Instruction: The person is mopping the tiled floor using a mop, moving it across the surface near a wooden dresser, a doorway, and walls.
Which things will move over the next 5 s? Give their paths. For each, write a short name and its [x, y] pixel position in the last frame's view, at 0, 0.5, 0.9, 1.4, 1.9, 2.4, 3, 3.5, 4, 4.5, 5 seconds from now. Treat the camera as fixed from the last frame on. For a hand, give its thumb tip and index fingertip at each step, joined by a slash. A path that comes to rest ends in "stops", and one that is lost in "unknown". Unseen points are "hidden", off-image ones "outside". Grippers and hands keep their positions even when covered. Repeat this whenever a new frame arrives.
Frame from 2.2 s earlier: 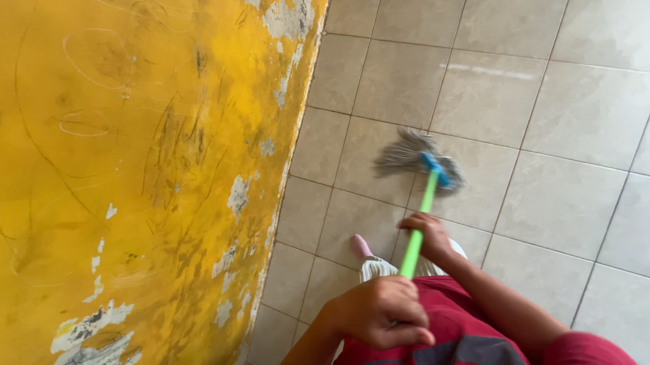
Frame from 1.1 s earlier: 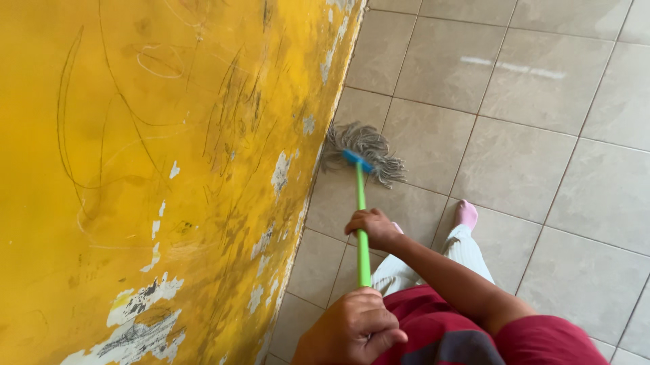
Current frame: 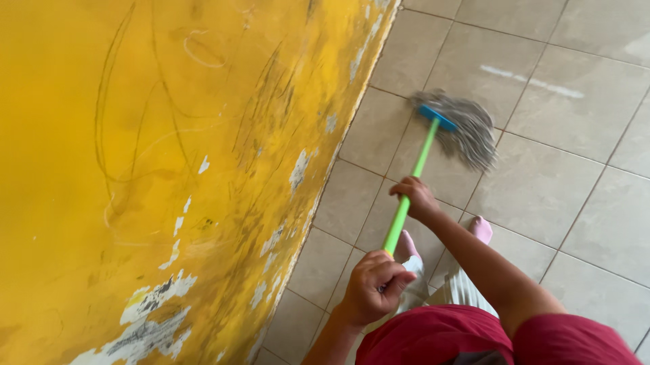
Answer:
string mop with green handle: [424, 155] [347, 205] [344, 275] [490, 306] outside [430, 347] outside outside outside outside outside
left hand: [414, 276]/[405, 278] [391, 337]/[379, 341] outside outside outside outside outside outside outside outside outside
right hand: [399, 195]/[393, 193] [347, 253]/[344, 254] [352, 299]/[346, 301] [451, 323]/[445, 319] [527, 354]/[522, 350] [393, 351]/[389, 350] outside outside outside outside outside

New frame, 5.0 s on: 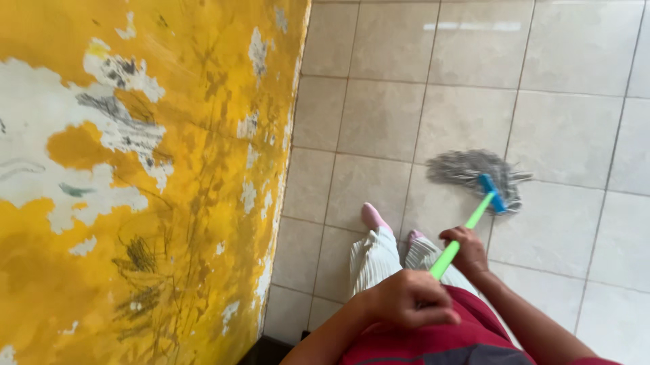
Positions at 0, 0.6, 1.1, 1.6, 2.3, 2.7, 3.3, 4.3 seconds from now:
string mop with green handle: [478, 212] [377, 214] [266, 239] [309, 263] [428, 262] [371, 232] [595, 291] outside
left hand: [452, 325]/[440, 318] [352, 348]/[336, 348] outside outside [345, 348]/[334, 346] outside outside outside
right hand: [448, 242]/[443, 238] [362, 249]/[357, 248] [292, 281]/[285, 284] [308, 296]/[304, 294] [381, 263]/[378, 260] [340, 262]/[337, 261] [489, 276]/[489, 275] [581, 231]/[584, 228]

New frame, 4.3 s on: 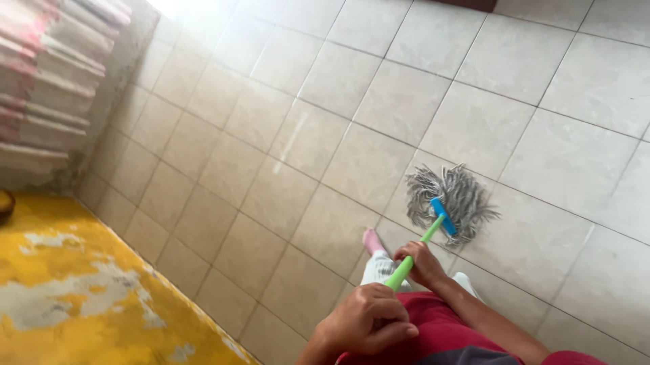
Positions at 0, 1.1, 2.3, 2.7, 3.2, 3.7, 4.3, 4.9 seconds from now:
string mop with green handle: [433, 228] [376, 56] [425, 5] outside [413, 9] outside outside outside
left hand: [413, 333]/[399, 328] [329, 73]/[314, 76] [336, 4]/[339, 2] outside outside outside outside outside
right hand: [401, 259]/[398, 258] [347, 121]/[344, 121] [377, 66]/[377, 64] [326, 22]/[326, 26] [385, 55]/[385, 52] outside outside outside

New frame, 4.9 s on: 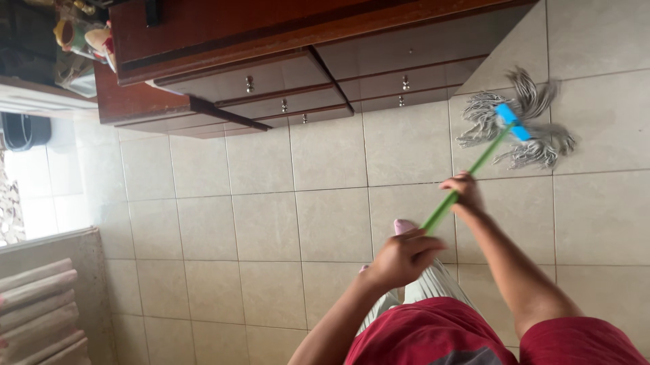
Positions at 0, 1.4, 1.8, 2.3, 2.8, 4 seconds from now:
string mop with green handle: [490, 151] [365, 218] [238, 253] [230, 250] [301, 195] [222, 151]
left hand: [436, 250]/[441, 245] [293, 320]/[297, 316] outside outside [229, 281]/[232, 276] [137, 245]/[140, 243]
right hand: [451, 191]/[444, 188] [354, 246]/[350, 243] [253, 283]/[251, 285] [259, 275]/[257, 273] [306, 223]/[303, 220] [248, 197]/[246, 193]

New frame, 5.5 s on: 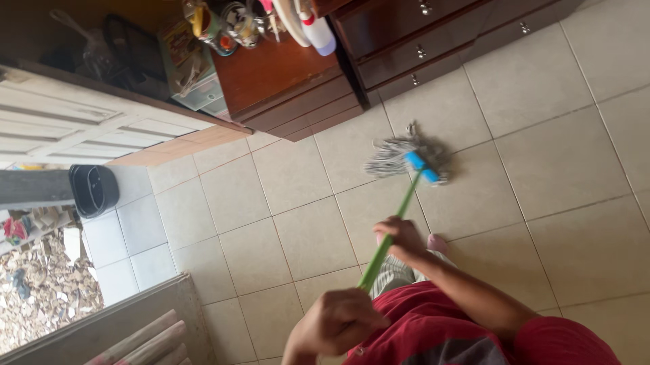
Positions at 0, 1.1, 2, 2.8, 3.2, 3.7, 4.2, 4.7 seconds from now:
string mop with green handle: [410, 193] [488, 251] [523, 284] [451, 321] [340, 259] [274, 219] [374, 166] [234, 204]
left hand: [374, 325]/[381, 325] outside [438, 362]/[444, 359] outside [247, 356]/[251, 351] [242, 350]/[236, 347] [310, 252]/[314, 247] [182, 315]/[180, 308]
right hand: [379, 234]/[377, 232] [420, 278]/[417, 276] [453, 280]/[452, 276] [407, 308]/[405, 305] [315, 288]/[310, 286] [289, 269]/[286, 265] [364, 206]/[360, 203] [251, 248]/[249, 249]

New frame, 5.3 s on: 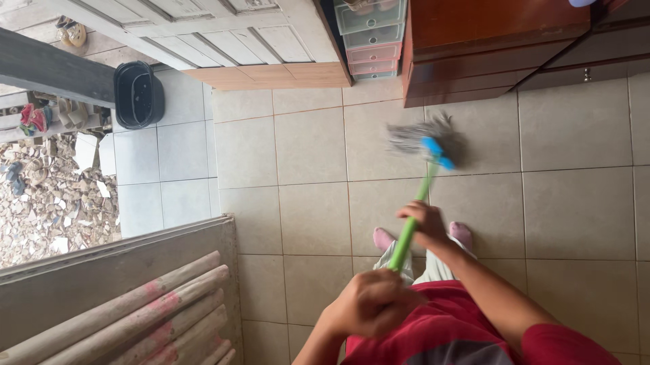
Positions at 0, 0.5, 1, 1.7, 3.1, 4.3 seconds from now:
string mop with green handle: [427, 182] [387, 197] [283, 186] [324, 106] [361, 246] outside
left hand: [403, 304]/[415, 302] [312, 304]/[317, 297] [296, 302]/[298, 296] [278, 202]/[284, 194] [266, 292]/[274, 300] outside
right hand: [403, 220]/[402, 215] [361, 241]/[357, 238] [302, 237]/[300, 242] [314, 169]/[311, 168] [327, 231]/[329, 227] [391, 334]/[393, 332]

